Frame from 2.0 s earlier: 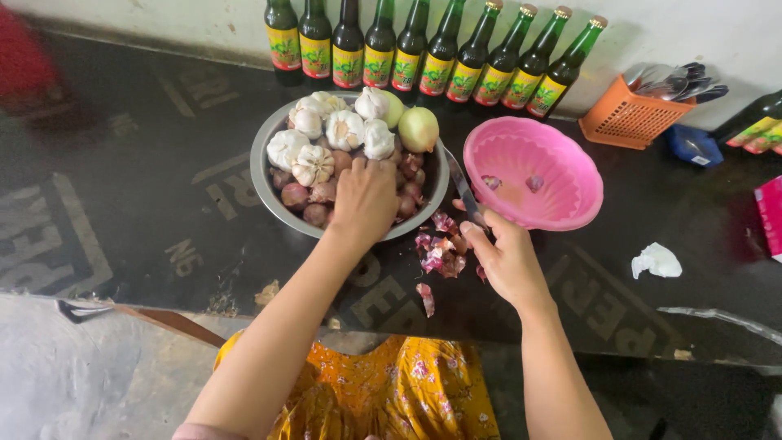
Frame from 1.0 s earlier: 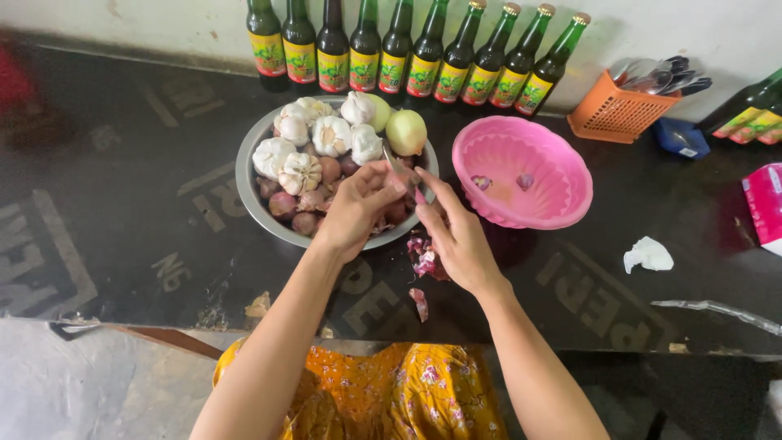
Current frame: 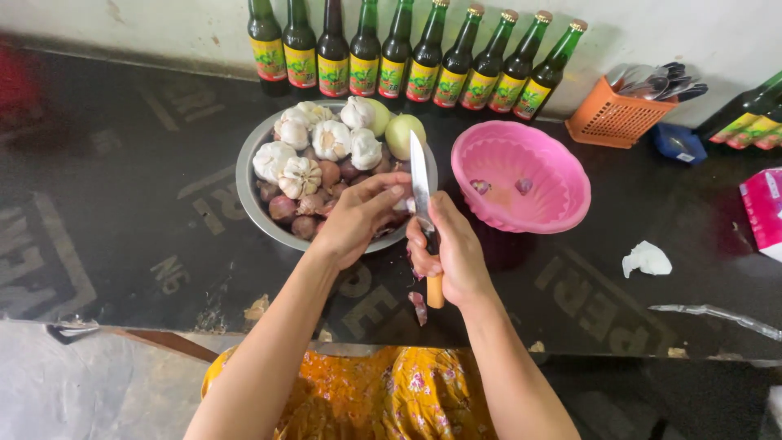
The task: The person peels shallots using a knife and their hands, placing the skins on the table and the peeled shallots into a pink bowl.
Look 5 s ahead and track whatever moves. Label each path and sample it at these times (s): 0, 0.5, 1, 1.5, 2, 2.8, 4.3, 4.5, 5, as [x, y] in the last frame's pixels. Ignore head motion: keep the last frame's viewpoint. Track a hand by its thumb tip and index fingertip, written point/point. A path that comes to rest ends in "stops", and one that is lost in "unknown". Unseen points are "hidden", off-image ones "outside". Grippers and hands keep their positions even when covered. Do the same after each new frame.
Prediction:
knife with orange handle: [425, 218] [474, 220] [428, 213] [422, 208] [433, 207] [440, 232] [440, 208] [423, 226] [433, 213]
oval purple shallot: [401, 200] [400, 188] [403, 190] [404, 190] [413, 197] [412, 201] [410, 206] [419, 205] [422, 217]
left hand: [397, 190]/[411, 179] [403, 198]/[404, 169] [406, 195]/[410, 180] [407, 193]/[409, 179] [412, 201]/[412, 182] [416, 215]/[405, 183] [418, 221]/[404, 169] [418, 224]/[412, 188] [424, 223]/[424, 201]
right hand: [438, 199]/[426, 218] [481, 203]/[474, 217] [428, 227]/[429, 194] [425, 227]/[420, 201] [439, 216]/[426, 196] [444, 221]/[429, 204] [455, 231]/[457, 183] [431, 244]/[431, 198] [437, 236]/[434, 202]

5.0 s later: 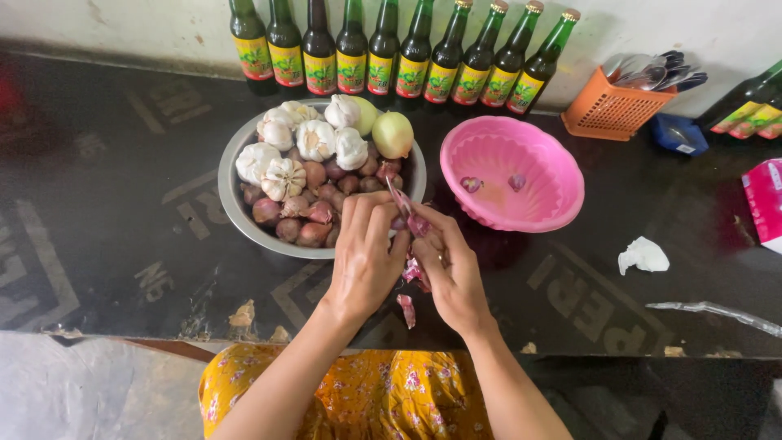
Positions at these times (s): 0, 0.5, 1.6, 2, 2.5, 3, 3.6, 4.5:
knife with orange handle: [412, 218] [415, 211] [406, 229] [407, 227] [426, 204] [418, 205] [451, 221] [510, 186]
oval purple shallot: [398, 222] [409, 221] [389, 213] [383, 230] [386, 216] [399, 223] [389, 220] [509, 203]
left hand: [402, 229]/[399, 207] [409, 223]/[407, 207] [373, 216]/[383, 198] [372, 211]/[392, 213] [385, 225]/[388, 199] [405, 237]/[394, 212] [402, 222]/[375, 188] [326, 214]/[330, 200]
right hand: [416, 241]/[413, 207] [427, 237]/[419, 216] [403, 240]/[409, 191] [408, 238]/[411, 211] [439, 212]/[424, 197] [428, 216]/[423, 215] [426, 234]/[416, 207] [495, 207]/[512, 189]

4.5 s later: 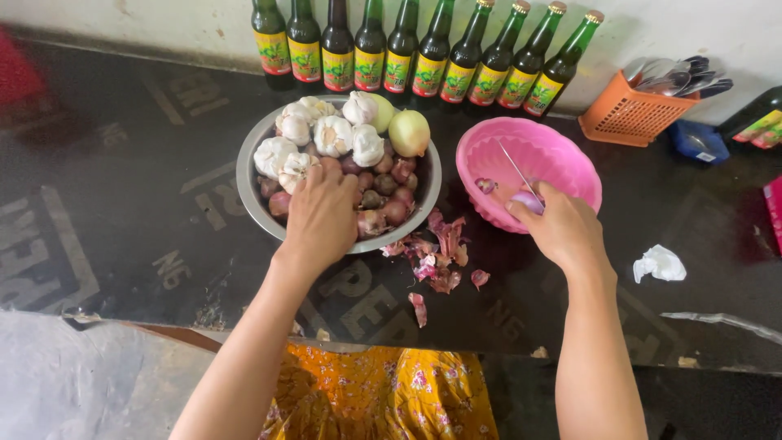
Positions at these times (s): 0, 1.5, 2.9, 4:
knife with orange handle: [529, 186] [419, 214] [454, 218] [432, 221]
oval purple shallot: [528, 203] [508, 163] stops
round pale purple shallot: hidden [400, 193] [417, 202] [404, 193]
left hand: [345, 206]/[349, 193] [405, 206]/[400, 177] [406, 211]/[420, 179] [406, 207]/[415, 171]
right hand: [513, 207]/[531, 189] [423, 231]/[421, 188] [475, 196]/[452, 236] [439, 237]/[440, 190]

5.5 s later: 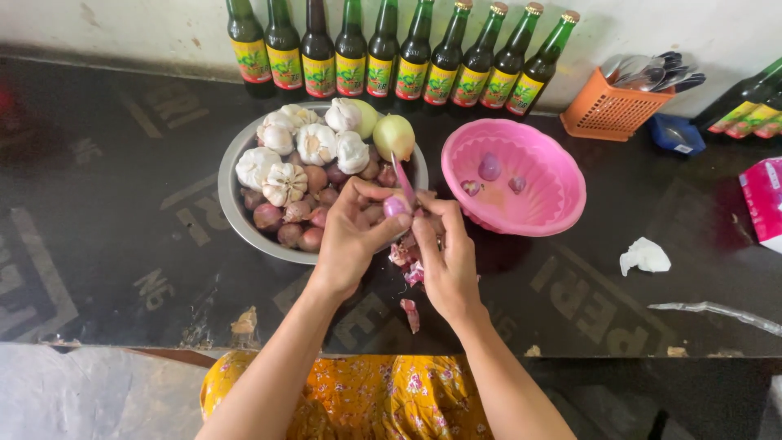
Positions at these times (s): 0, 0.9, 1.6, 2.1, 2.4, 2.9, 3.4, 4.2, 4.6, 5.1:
knife with orange handle: [413, 203] [433, 206] [440, 208] [503, 164] [516, 191] [512, 194] [479, 177] [410, 219] [409, 201] [422, 203]
round pale purple shallot: [396, 207] [385, 192] [388, 195] [483, 182] [500, 200] [498, 201] [500, 203] [504, 208] stops
small reddish shallot: hidden hidden hidden hidden hidden hidden [363, 181] [392, 190] [397, 200] [405, 213]
left hand: [403, 218]/[386, 196] [372, 199]/[383, 173] [373, 185]/[373, 177] [357, 183]/[342, 161] [310, 204]/[310, 188] [328, 217]/[333, 203] [355, 183]/[364, 165] [386, 193]/[387, 181] [394, 196]/[394, 193] [409, 214]/[402, 202]
right hand: [418, 222]/[415, 204] [444, 208]/[424, 194] [425, 231]/[436, 241] [476, 193]/[492, 171] [497, 203]/[518, 200] [502, 206]/[513, 202] [484, 196]/[470, 183] [413, 227]/[413, 189] [413, 213]/[413, 207] [430, 205]/[428, 220]

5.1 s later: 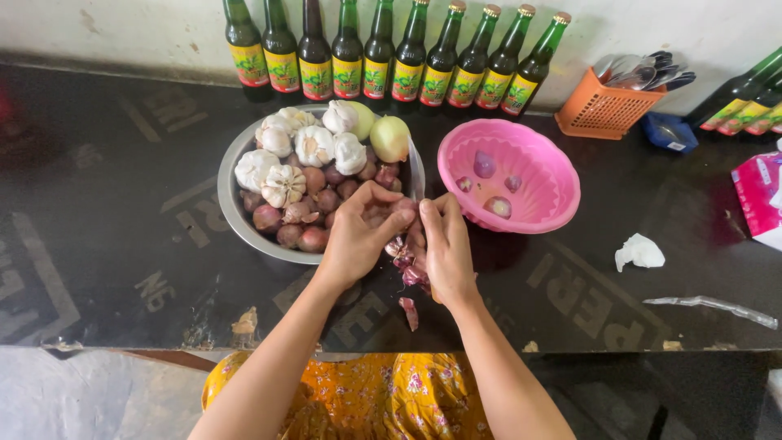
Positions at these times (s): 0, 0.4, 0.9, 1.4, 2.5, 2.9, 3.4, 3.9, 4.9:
knife with orange handle: [419, 202] [435, 220] [447, 215] [415, 221] [411, 206] [419, 215] [437, 221] [446, 224] [410, 210]
small reddish shallot: [402, 211] [405, 213] [395, 198] [392, 199] [397, 208] [400, 205] [406, 205] [400, 198] [398, 197]
left hand: [406, 212]/[399, 200] [395, 203]/[403, 196] [397, 212]/[398, 182] [398, 211]/[395, 181] [413, 224]/[405, 200] [411, 217]/[403, 193] [410, 220]/[403, 190] [391, 200]/[398, 179] [395, 202]/[399, 185]
right hand: [427, 203]/[425, 218] [449, 197]/[433, 211] [452, 202]/[445, 213] [416, 232]/[415, 196] [416, 217]/[418, 208] [423, 231]/[416, 203] [445, 202]/[437, 215] [454, 206]/[441, 214] [413, 223]/[413, 199]

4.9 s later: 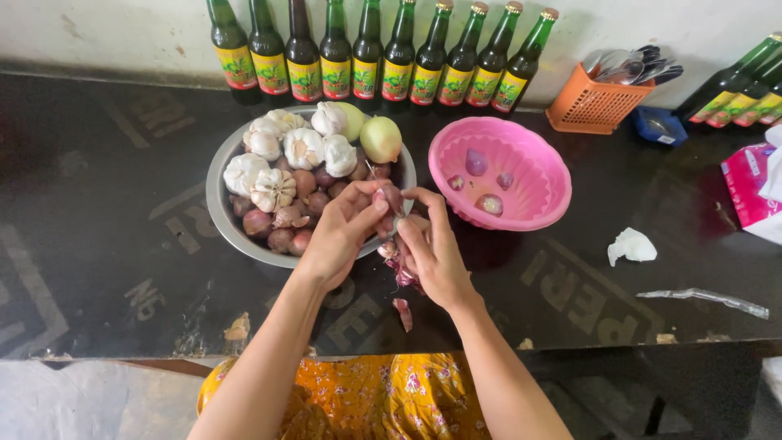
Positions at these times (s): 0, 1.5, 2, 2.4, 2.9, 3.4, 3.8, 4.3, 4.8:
knife with orange handle: [398, 211] [427, 221] [422, 210] [408, 215] [431, 231] [427, 225] [426, 233] [402, 211] [438, 213]
small reddish shallot: [386, 198] [393, 208] [392, 208] [389, 210] [393, 206] [387, 203] [391, 205] [387, 206] [397, 213]
left hand: [383, 204]/[386, 186] [395, 220]/[400, 194] [395, 218]/[398, 192] [394, 219]/[386, 183] [389, 223]/[390, 189] [391, 214]/[391, 186] [392, 214]/[393, 189] [395, 213]/[388, 197] [394, 226]/[397, 194]
right hand: [401, 225]/[401, 200] [432, 215]/[415, 200] [428, 219]/[416, 201] [418, 227]/[405, 204] [434, 220]/[420, 194] [431, 220]/[420, 193] [430, 217]/[414, 212] [404, 227]/[406, 208] [444, 206]/[440, 216]

